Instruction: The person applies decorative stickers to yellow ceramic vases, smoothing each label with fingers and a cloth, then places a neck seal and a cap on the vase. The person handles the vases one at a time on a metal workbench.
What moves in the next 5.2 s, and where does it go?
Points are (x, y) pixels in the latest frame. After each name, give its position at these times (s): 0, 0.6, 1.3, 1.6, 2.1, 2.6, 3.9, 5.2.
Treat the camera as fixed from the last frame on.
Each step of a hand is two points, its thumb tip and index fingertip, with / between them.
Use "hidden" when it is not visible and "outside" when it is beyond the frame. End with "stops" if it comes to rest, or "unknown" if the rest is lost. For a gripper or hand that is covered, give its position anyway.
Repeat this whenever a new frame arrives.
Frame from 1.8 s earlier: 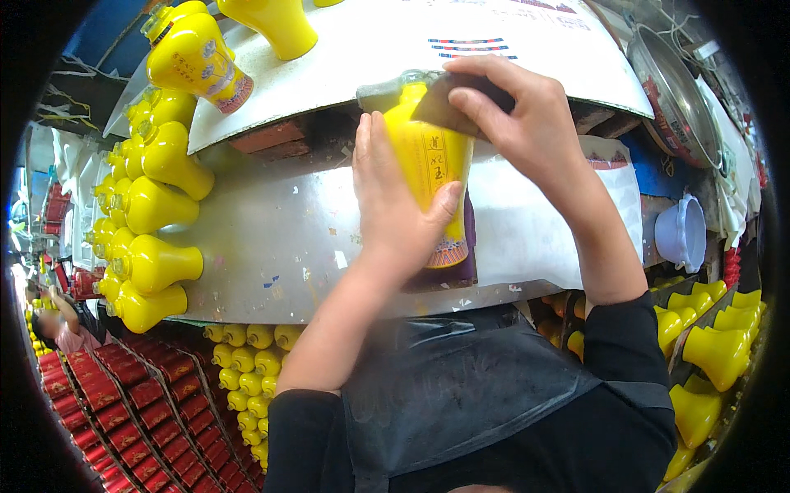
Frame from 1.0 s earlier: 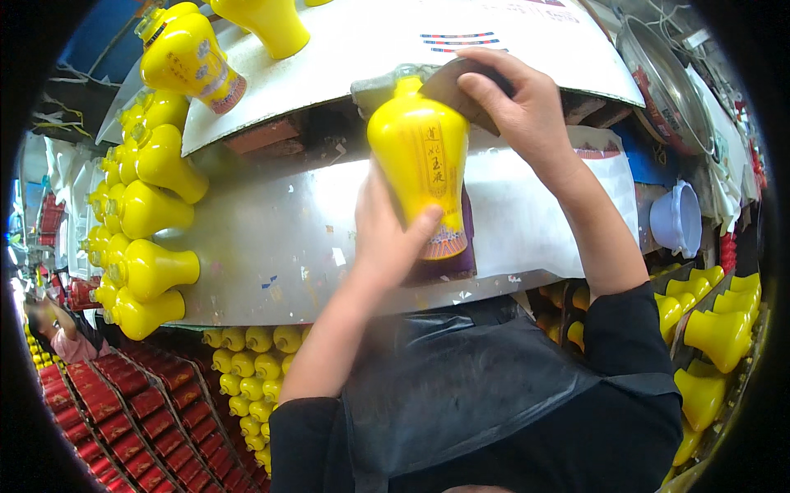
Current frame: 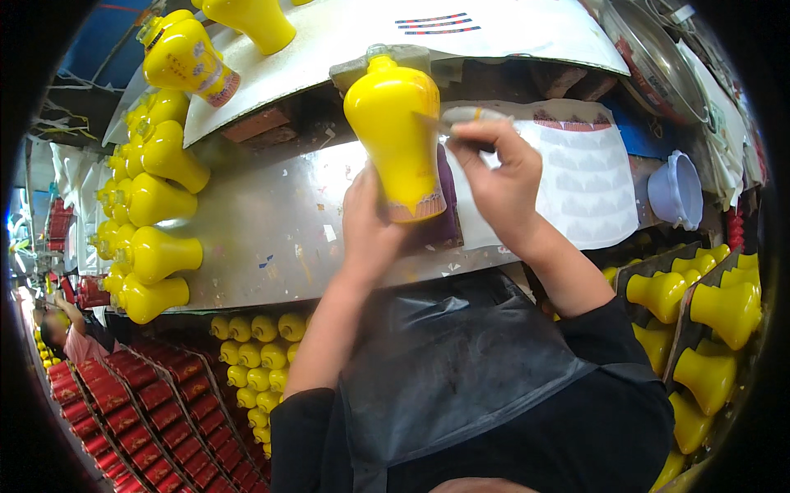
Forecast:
yellow ceramic vase: (397, 133) (400, 133) (401, 133) (400, 134) (390, 134) (388, 138) (402, 143) (409, 148)
brown flat scraper: (447, 127) (469, 153) (437, 178) (478, 136) (556, 216) (553, 136) (537, 56) (470, 15)
left hand: (416, 204)/(381, 151) (421, 210)/(373, 152) (429, 206)/(367, 144) (431, 206)/(368, 140) (418, 218)/(345, 154) (387, 212)/(346, 168) (403, 227)/(377, 180) (393, 222)/(376, 182)
right hand: (444, 158)/(443, 144) (469, 173)/(471, 152) (446, 171)/(437, 145) (486, 141)/(485, 118) (561, 172)/(563, 170) (557, 85)/(554, 74) (524, 18)/(518, 19) outside

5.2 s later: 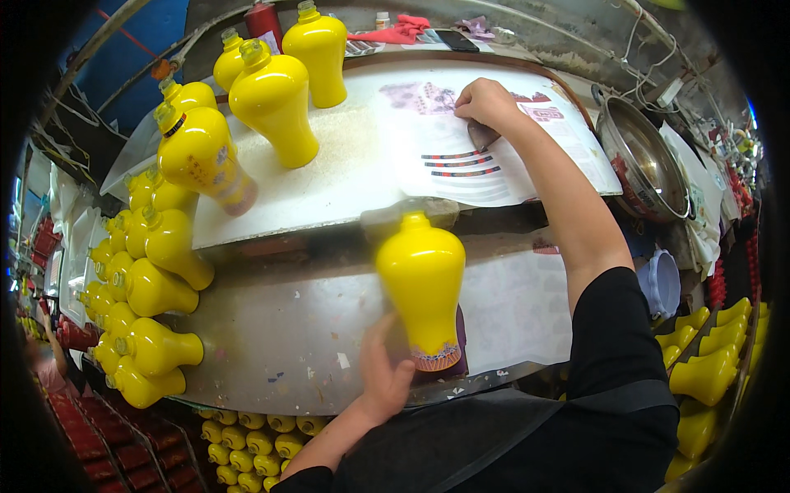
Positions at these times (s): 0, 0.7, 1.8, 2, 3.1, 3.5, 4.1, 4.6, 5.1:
brown flat scraper: (481, 134) (545, 179) hidden hidden (474, 322) (474, 320) (483, 344) (481, 351) (472, 360)
lotus flower sticker: (436, 100) (461, 166) (426, 289) (423, 291) (426, 293) (430, 297) (424, 286) (418, 286) (427, 290)
left hand: (411, 361)/(390, 316) (418, 309)/(396, 270) (385, 310)/(410, 302) (379, 321)/(399, 311) (445, 309)/(381, 249) (439, 315)/(365, 254) (406, 308)/(373, 265) (403, 307)/(376, 259) (419, 310)/(369, 260)
right hand: (459, 113)/(459, 109) (468, 143)/(479, 139) (473, 313)/(461, 303) (471, 318)/(452, 305) (430, 268)/(441, 219) (433, 274)/(426, 231) (448, 304)/(455, 235) (448, 299)/(459, 238) (441, 307)/(459, 236)

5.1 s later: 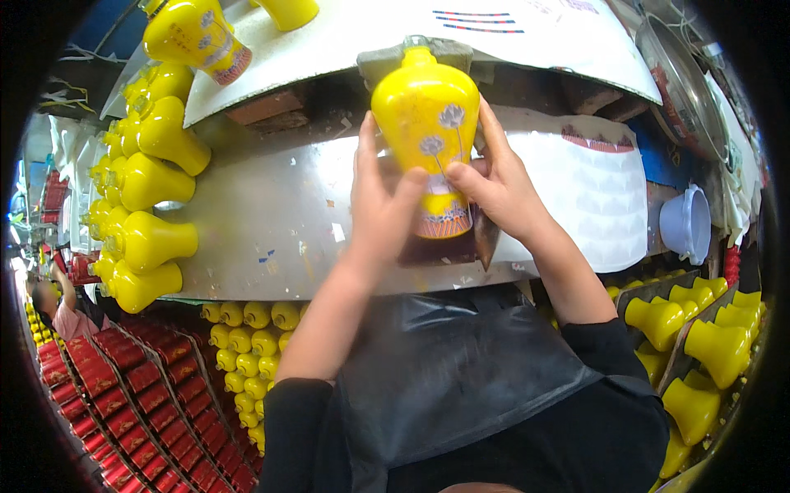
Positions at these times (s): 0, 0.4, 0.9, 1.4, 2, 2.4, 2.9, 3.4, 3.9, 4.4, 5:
brown flat scraper: (485, 240) (489, 209) (488, 205) (498, 219) (496, 241) (509, 234) (487, 241) (502, 229) (486, 204) (499, 217) (489, 234)
left hand: (424, 166)/(369, 116) (407, 100)/(386, 79) (361, 124)/(365, 93) (405, 173)/(384, 128) (415, 173)/(378, 124) (418, 171)/(378, 123) (427, 169)/(372, 116) (424, 169)/(371, 117) (448, 158)/(405, 80) (418, 148)/(366, 90) (418, 166)/(372, 111)
right hand: (450, 166)/(476, 97) (450, 131)/(469, 82) (455, 126)/(465, 79) (458, 152)/(471, 94) (451, 178)/(474, 98) (466, 164)/(477, 102) (446, 169)/(469, 101) (458, 153)/(470, 104) (438, 128)/(457, 73) (451, 150)/(474, 77) (444, 163)/(476, 90)

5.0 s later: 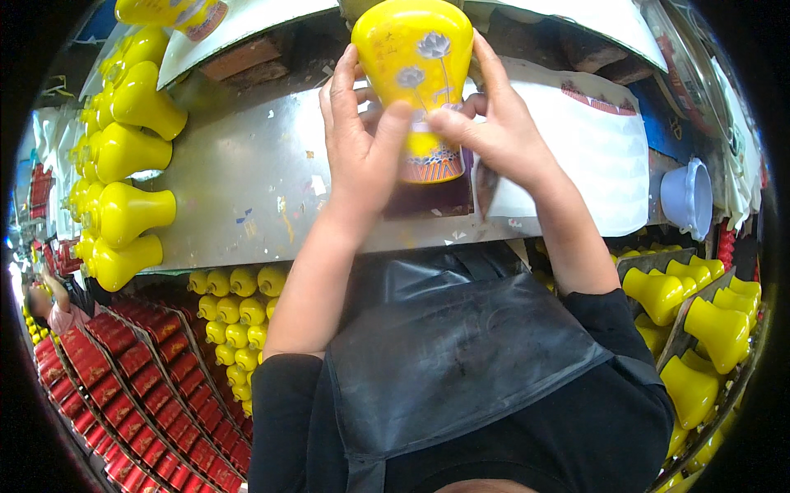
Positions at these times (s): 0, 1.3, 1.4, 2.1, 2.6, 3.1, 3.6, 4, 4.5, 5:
brown flat scraper: (485, 185) (490, 196) (491, 196) (501, 202) (496, 201) (495, 201) (495, 201) (504, 186) (489, 191) (488, 139)
left hand: (406, 106)/(354, 52) (415, 109)/(350, 56) (416, 108)/(349, 55) (412, 111)/(352, 59) (417, 111)/(354, 58) (416, 112)/(351, 57) (420, 112)/(353, 58) (411, 103)/(341, 34) (426, 106)/(386, 21) (439, 106)/(378, 24)
right hand: (435, 105)/(471, 34) (441, 106)/(463, 50) (440, 108)/(464, 50) (451, 114)/(468, 58) (448, 113)/(469, 56) (445, 114)/(466, 56) (447, 113)/(466, 55) (471, 87)/(469, 58) (447, 108)/(453, 58) (431, 56)/(465, 17)

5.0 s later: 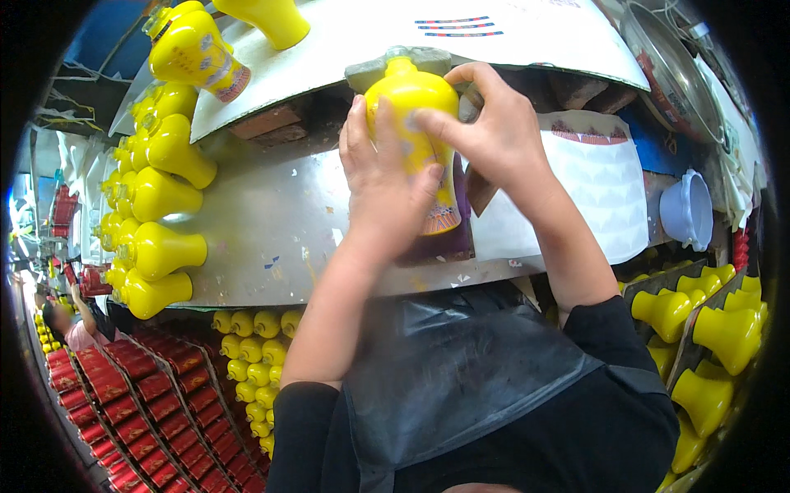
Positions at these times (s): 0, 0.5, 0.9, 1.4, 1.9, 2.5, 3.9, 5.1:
brown flat scraper: (480, 191) (474, 125) (419, 124) (456, 150) (456, 150) (432, 186) (477, 155) (432, 179)
lotus flower sticker: (413, 144) (415, 147) (409, 147) (404, 145) (406, 143) (413, 142) (443, 136) (442, 138)
left hand: (437, 165)/(379, 97) (434, 171)/(373, 101) (427, 167)/(352, 106) (409, 172)/(357, 126) (406, 173)/(359, 124) (428, 227)/(380, 149) (411, 173)/(370, 131) (375, 123)/(371, 96)
right hand: (426, 123)/(455, 80) (479, 131)/(467, 94) (444, 111)/(422, 81) (467, 158)/(466, 136) (451, 192)/(455, 174) (439, 176)/(423, 158) (478, 171)/(493, 154) (457, 182)/(445, 167)

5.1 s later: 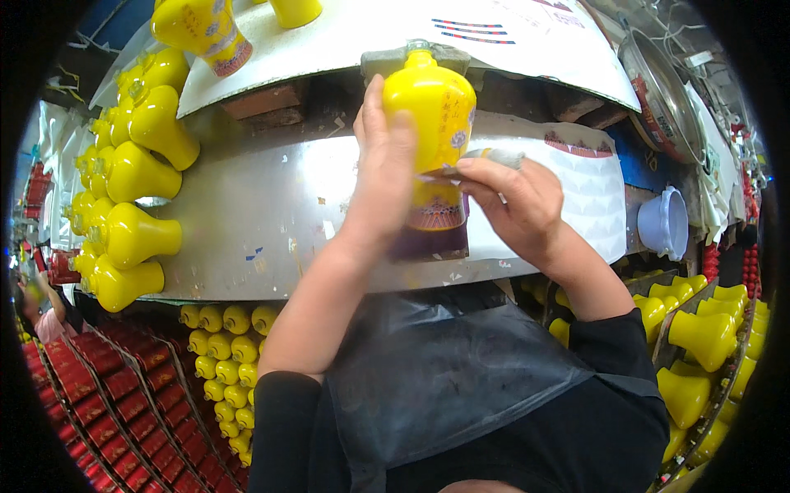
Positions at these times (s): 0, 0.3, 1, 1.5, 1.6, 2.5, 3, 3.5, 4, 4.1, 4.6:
brown flat scraper: (444, 175) (487, 80) (477, 183) (485, 173) (492, 169) (449, 168) (428, 68) hidden hidden hidden hidden
lotus flower sticker: (454, 136) (440, 144) (437, 149) (437, 141) (440, 140) (439, 142) (444, 143) (441, 147) (433, 143) (434, 136) (418, 144)
left hand: (394, 112)/(383, 85) (437, 128)/(369, 85) (417, 86)/(402, 75) (400, 89)/(399, 73) (414, 102)/(398, 75) (401, 117)/(386, 79) (438, 143)/(383, 75) (411, 71)/(393, 50) (343, 70)/(385, 61) (363, 76)/(403, 69) (371, 84)/(397, 70)
right hand: (466, 180)/(462, 164) (508, 75)/(500, 59) (445, 145)/(437, 111) (441, 141)/(425, 89) (445, 136)/(430, 82) (456, 170)/(443, 139) (436, 63)/(435, 39) (458, 87)/(455, 73) (438, 197)/(410, 188) (454, 161)/(433, 138) (460, 164)/(452, 141)

